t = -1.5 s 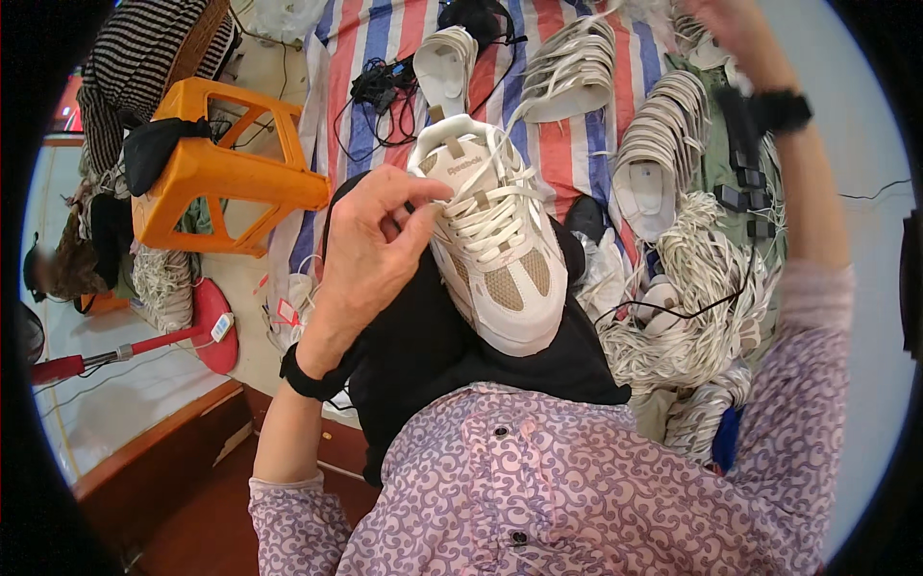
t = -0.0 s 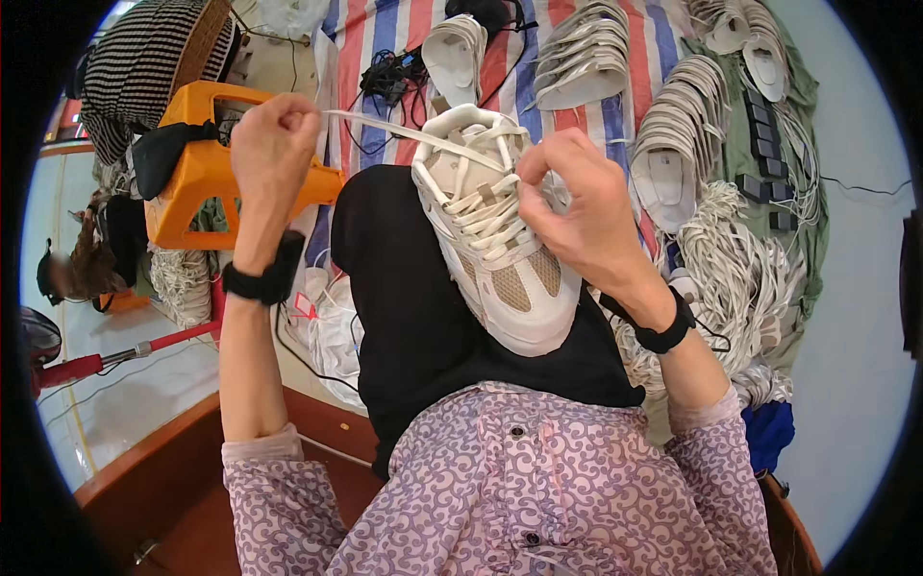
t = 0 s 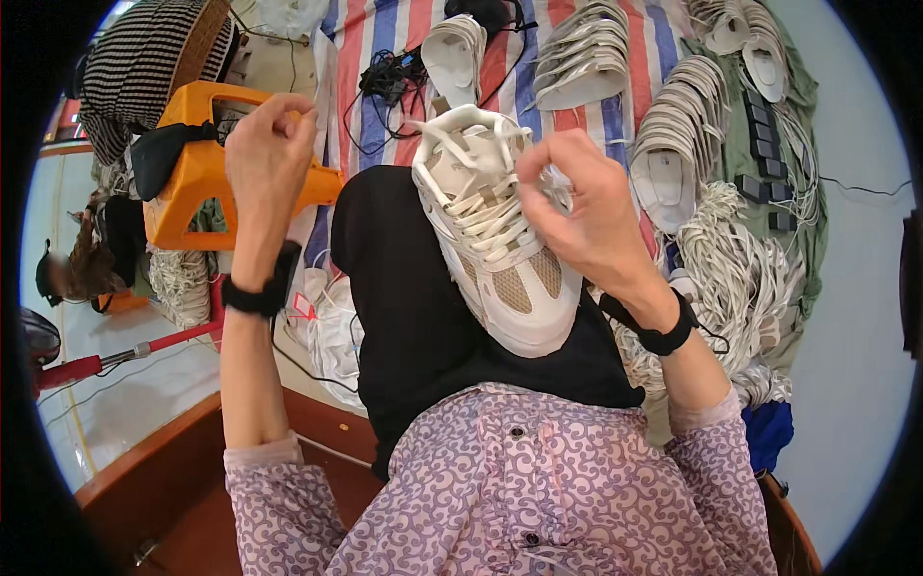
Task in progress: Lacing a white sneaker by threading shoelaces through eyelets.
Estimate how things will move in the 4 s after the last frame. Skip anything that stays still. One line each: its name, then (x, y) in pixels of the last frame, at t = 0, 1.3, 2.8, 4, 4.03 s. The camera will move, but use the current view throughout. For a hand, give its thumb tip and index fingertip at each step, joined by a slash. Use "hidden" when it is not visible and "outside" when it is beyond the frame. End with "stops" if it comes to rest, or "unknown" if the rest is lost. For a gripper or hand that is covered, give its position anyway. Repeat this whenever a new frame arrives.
left hand: (314, 109)/(312, 102) (424, 222)/(448, 194) (427, 221)/(452, 194) (468, 219)/(468, 219) (467, 220)/(467, 222)
right hand: (532, 193)/(530, 174) (504, 213)/(491, 205) (481, 197)/(517, 196) (518, 180)/(515, 168) (520, 182)/(517, 169)

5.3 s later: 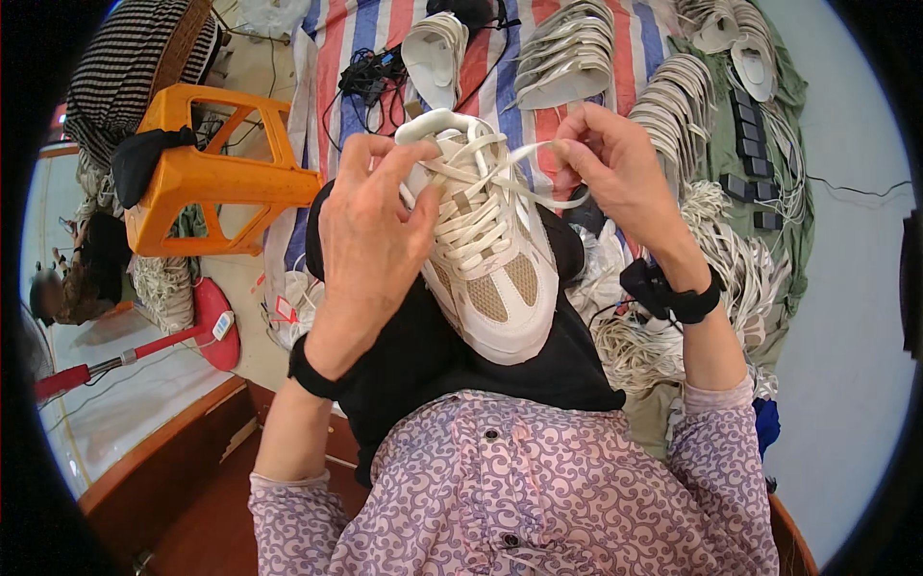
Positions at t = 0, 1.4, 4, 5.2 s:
white shoelace: (479, 202) (461, 204) (357, 398) (469, 216)
left hand: (430, 190)/(427, 166) (335, 181)/(330, 185) unknown
right hand: (558, 144)/(562, 147) (534, 175)/(558, 210) (768, 139)/(747, 106) (643, 199)/(637, 191)

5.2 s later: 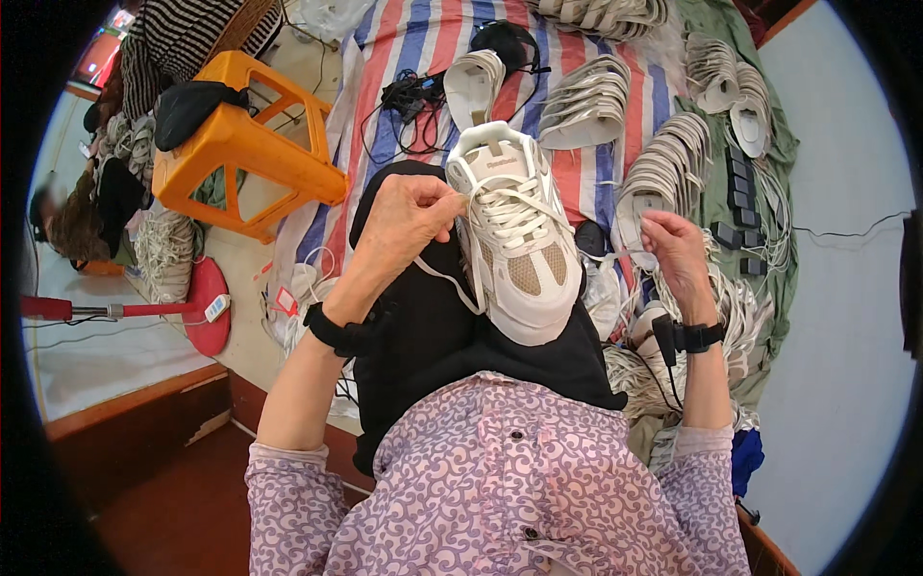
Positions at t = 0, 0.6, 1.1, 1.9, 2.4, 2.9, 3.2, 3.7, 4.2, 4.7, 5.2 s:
left hand: (464, 197)/(461, 215) (452, 189)/(441, 194) (452, 193)/(441, 200) (456, 198)/(452, 210) (464, 204)/(453, 192) (482, 181)/(482, 169) (470, 197)/(473, 195) (463, 175)/(477, 165) (504, 164)/(505, 158) (515, 173)/(505, 175) (391, 135)/(388, 136)
right hand: (646, 221)/(641, 214) (554, 177)/(546, 173) (522, 147)/(516, 139) (485, 193)/(482, 188) (548, 104)/(538, 99) (589, 108)/(575, 111) (636, 75)/(607, 69) (642, 85)/(624, 79) (536, 183)/(535, 180) (530, 202)/(536, 192) (538, 158)/(539, 154)

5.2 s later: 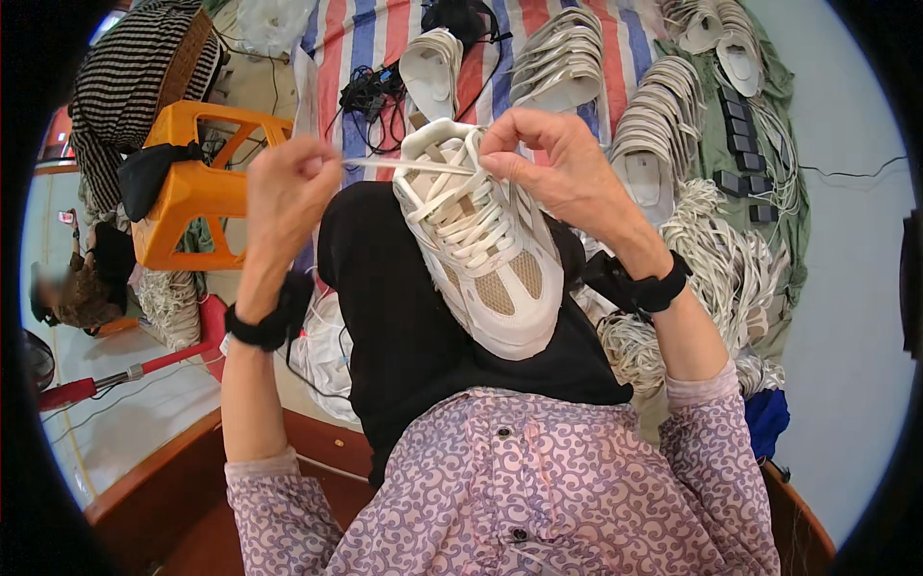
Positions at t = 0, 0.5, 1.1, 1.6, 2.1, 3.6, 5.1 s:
stack of white and beige sneaker uppers: (480, 245) (474, 243) (472, 252) (455, 262) (455, 262) (470, 248) (452, 256)
white shoelace: (463, 209) (463, 200) (460, 207) (410, 242) (464, 213) stops
left hand: (330, 165)/(329, 165) (186, 276)/(186, 274) (121, 166)/(131, 142) (88, 259)/(93, 184) (332, 270)/(360, 277) (408, 200)/(398, 211) (407, 201)/(402, 186)
right hand: (489, 161)/(491, 154) (481, 186)/(479, 181) (464, 170)/(453, 164) (443, 166)/(426, 161) (711, 135)/(698, 122) (504, 157)/(511, 162) (502, 56)/(509, 50)

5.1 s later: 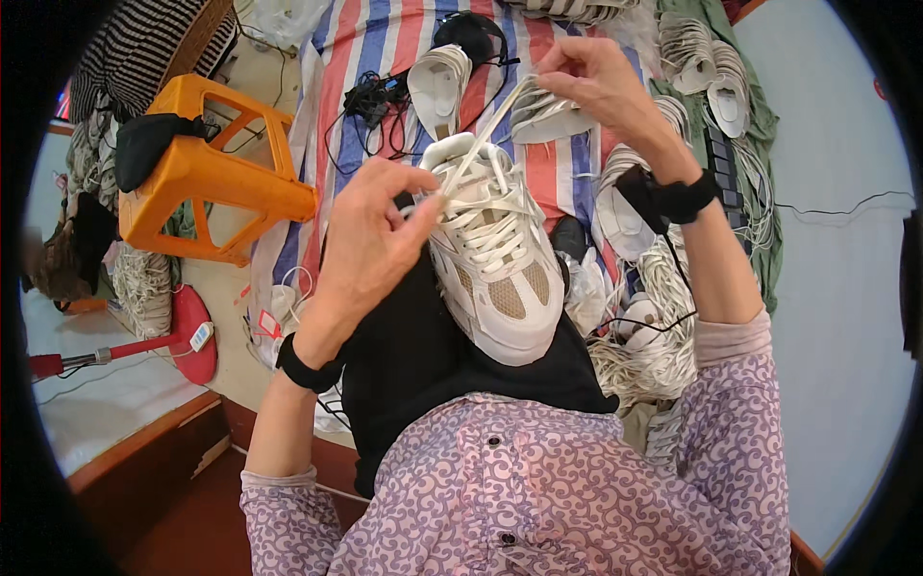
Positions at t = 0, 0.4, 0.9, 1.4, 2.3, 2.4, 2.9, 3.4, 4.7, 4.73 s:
white shoelace: (483, 216) (487, 217) (490, 219) (482, 216) (484, 226) (479, 226) (469, 228) (471, 212) (456, 207) (456, 206)
left hand: (433, 202)/(428, 188) (451, 208)/(442, 202) (453, 182)/(445, 174) (425, 197)/(432, 191) (481, 175)/(483, 168) (485, 180)/(482, 176) (485, 175)/(474, 181) (393, 148)/(393, 148) (226, 304)/(227, 303) (228, 303)/(230, 301)
right hand: (533, 81)/(541, 76) (557, 97)/(542, 106) (563, 102)/(546, 105) (629, 57)/(606, 50) (517, 175)/(514, 173) (506, 178)/(505, 178) (494, 208)/(491, 197) (501, 166)/(501, 159) (508, 160)/(501, 167) (520, 162)/(513, 168)

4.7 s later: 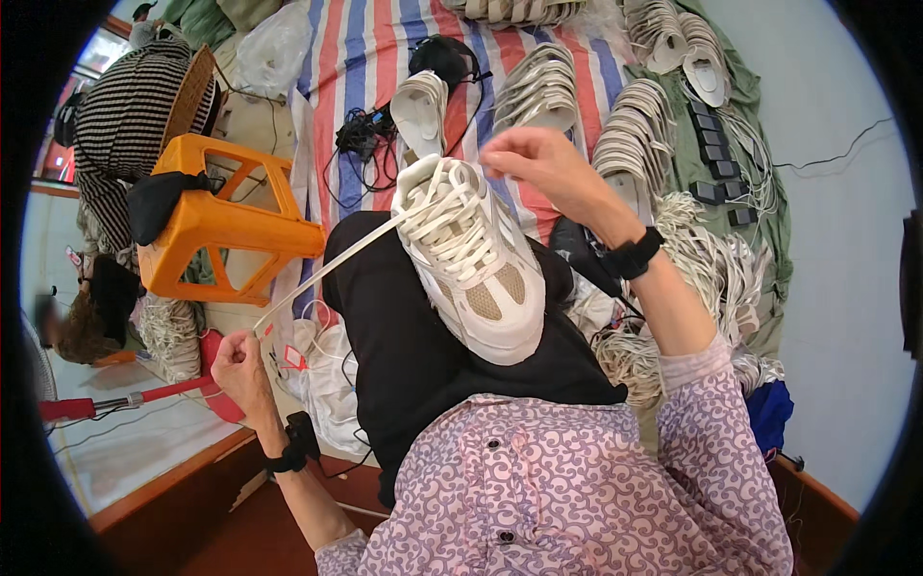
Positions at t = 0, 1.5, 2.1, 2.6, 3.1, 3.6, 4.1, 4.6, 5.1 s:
stack of white and beige sneaker uppers: (469, 259) (487, 264) (503, 252) (556, 191) (530, 153) (531, 153) (526, 121) stops
white shoelace: (444, 223) (426, 216) (389, 164) (527, 171) hidden hidden hidden hidden hidden
stack of unlaced white sneaker uppers: (420, 111) (420, 111) (420, 111) (420, 111) (420, 111) (420, 111) (420, 111) (441, 121) (444, 291)
left hand: (247, 336)/(248, 335) (393, 166)/(404, 161) (456, 149)/(462, 122) (332, 216)/(337, 202) (323, 234)/(332, 237) (330, 224)/(337, 228) (331, 238)/(338, 236) (326, 255)/(332, 240) (351, 244)/(354, 229)
right hand: (481, 171)/(478, 178) (544, 278)/(540, 244) (561, 227)/(543, 194) (571, 191)/(570, 194) (557, 158)/(556, 163) (562, 161)/(562, 160) (444, 166)/(459, 155) (483, 135)/(484, 133) (500, 348)/(477, 312)

